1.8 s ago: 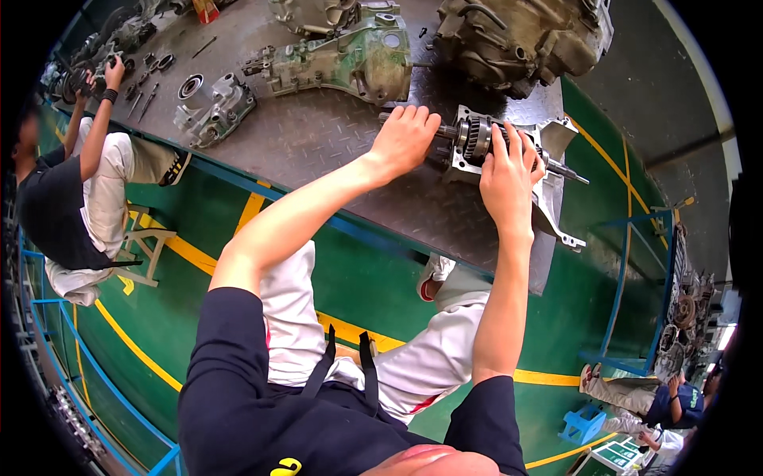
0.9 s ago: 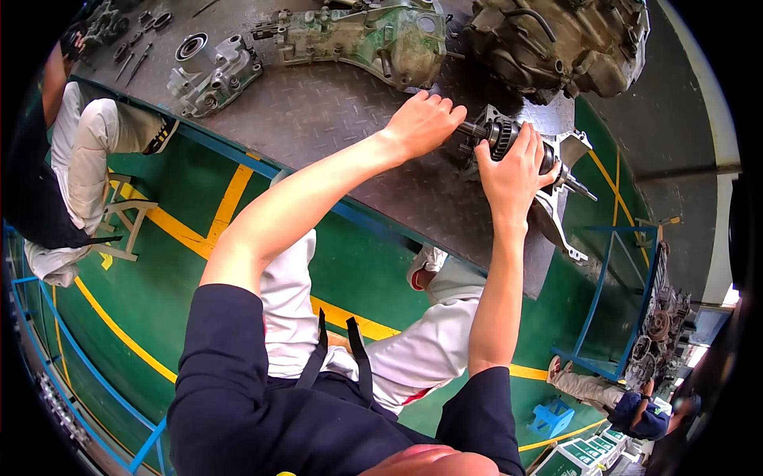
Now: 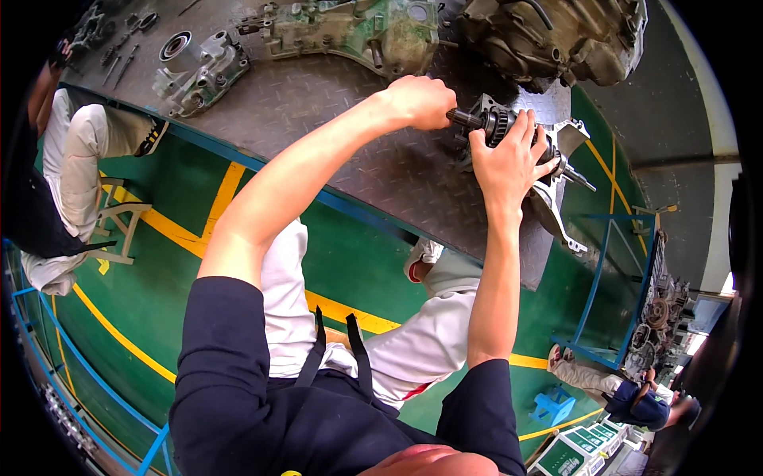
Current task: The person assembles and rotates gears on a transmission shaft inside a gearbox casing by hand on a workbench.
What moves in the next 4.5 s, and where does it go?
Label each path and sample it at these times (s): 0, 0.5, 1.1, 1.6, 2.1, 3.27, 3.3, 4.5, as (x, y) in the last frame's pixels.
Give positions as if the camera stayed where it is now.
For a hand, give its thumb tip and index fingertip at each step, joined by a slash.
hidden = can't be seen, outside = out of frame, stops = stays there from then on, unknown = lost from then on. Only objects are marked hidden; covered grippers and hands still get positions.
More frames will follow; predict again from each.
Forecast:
left hand: (442, 121)/(437, 113) (440, 121)/(434, 115) (437, 127)/(425, 122) (443, 118)/(449, 95) (441, 117)/(433, 104) (424, 112)/(432, 91) (425, 114)/(434, 94) (422, 116)/(431, 97)
right hand: (483, 134)/(528, 114) (484, 134)/(526, 108) (485, 136)/(525, 110) (495, 147)/(524, 122) (497, 149)/(520, 122) (486, 150)/(526, 123) (486, 149)/(527, 122) (371, 188)/(375, 188)

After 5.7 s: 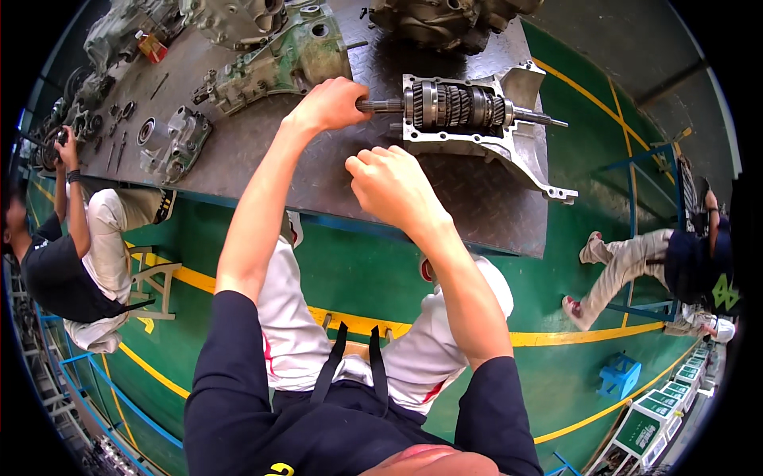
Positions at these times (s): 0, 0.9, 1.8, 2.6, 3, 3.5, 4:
left hand: (370, 110)/(359, 102) (364, 111)/(358, 106) (380, 111)/(376, 104) (372, 115)/(365, 99) (370, 111)/(357, 104) stops
right hand: (361, 179)/(363, 178) (351, 194)/(351, 191) (352, 196)/(351, 193) (354, 189)/(354, 187) unknown

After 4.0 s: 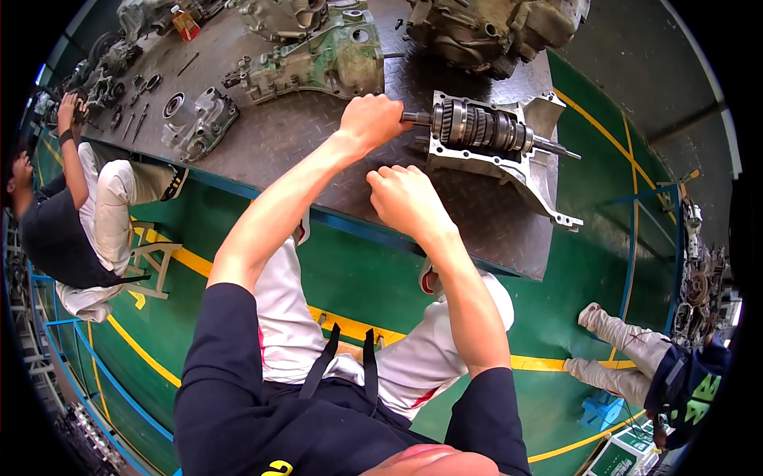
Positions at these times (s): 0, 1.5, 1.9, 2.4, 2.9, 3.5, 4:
left hand: (401, 122)/(384, 113) (390, 126)/(387, 112) (394, 129)/(379, 126) (392, 122)/(390, 111) (391, 131)/(373, 128) (392, 118)/(378, 109) (391, 125)/(389, 106)

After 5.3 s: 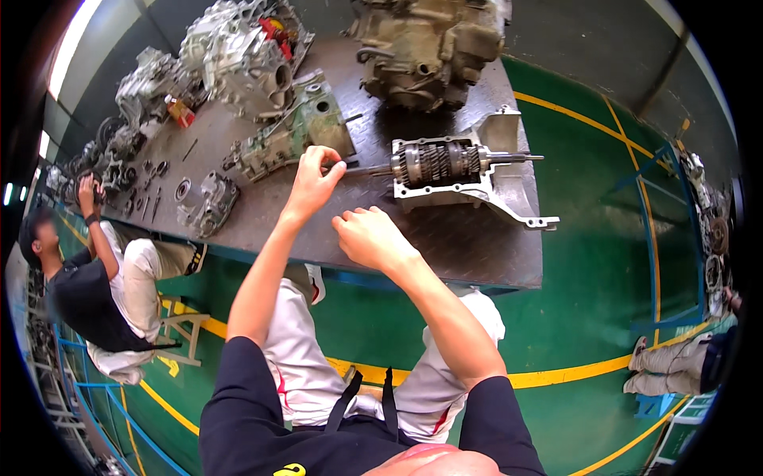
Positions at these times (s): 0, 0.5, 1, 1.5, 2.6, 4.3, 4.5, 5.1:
left hand: (341, 163)/(338, 159) (272, 184)/(299, 150) (275, 183)/(306, 153) (362, 221)/(376, 182) (376, 231)/(373, 226) unknown
right hand: (350, 231)/(350, 228) (343, 225)/(318, 195) (335, 235)/(319, 193) (361, 218)/(350, 178) (373, 229)/(367, 206) unknown

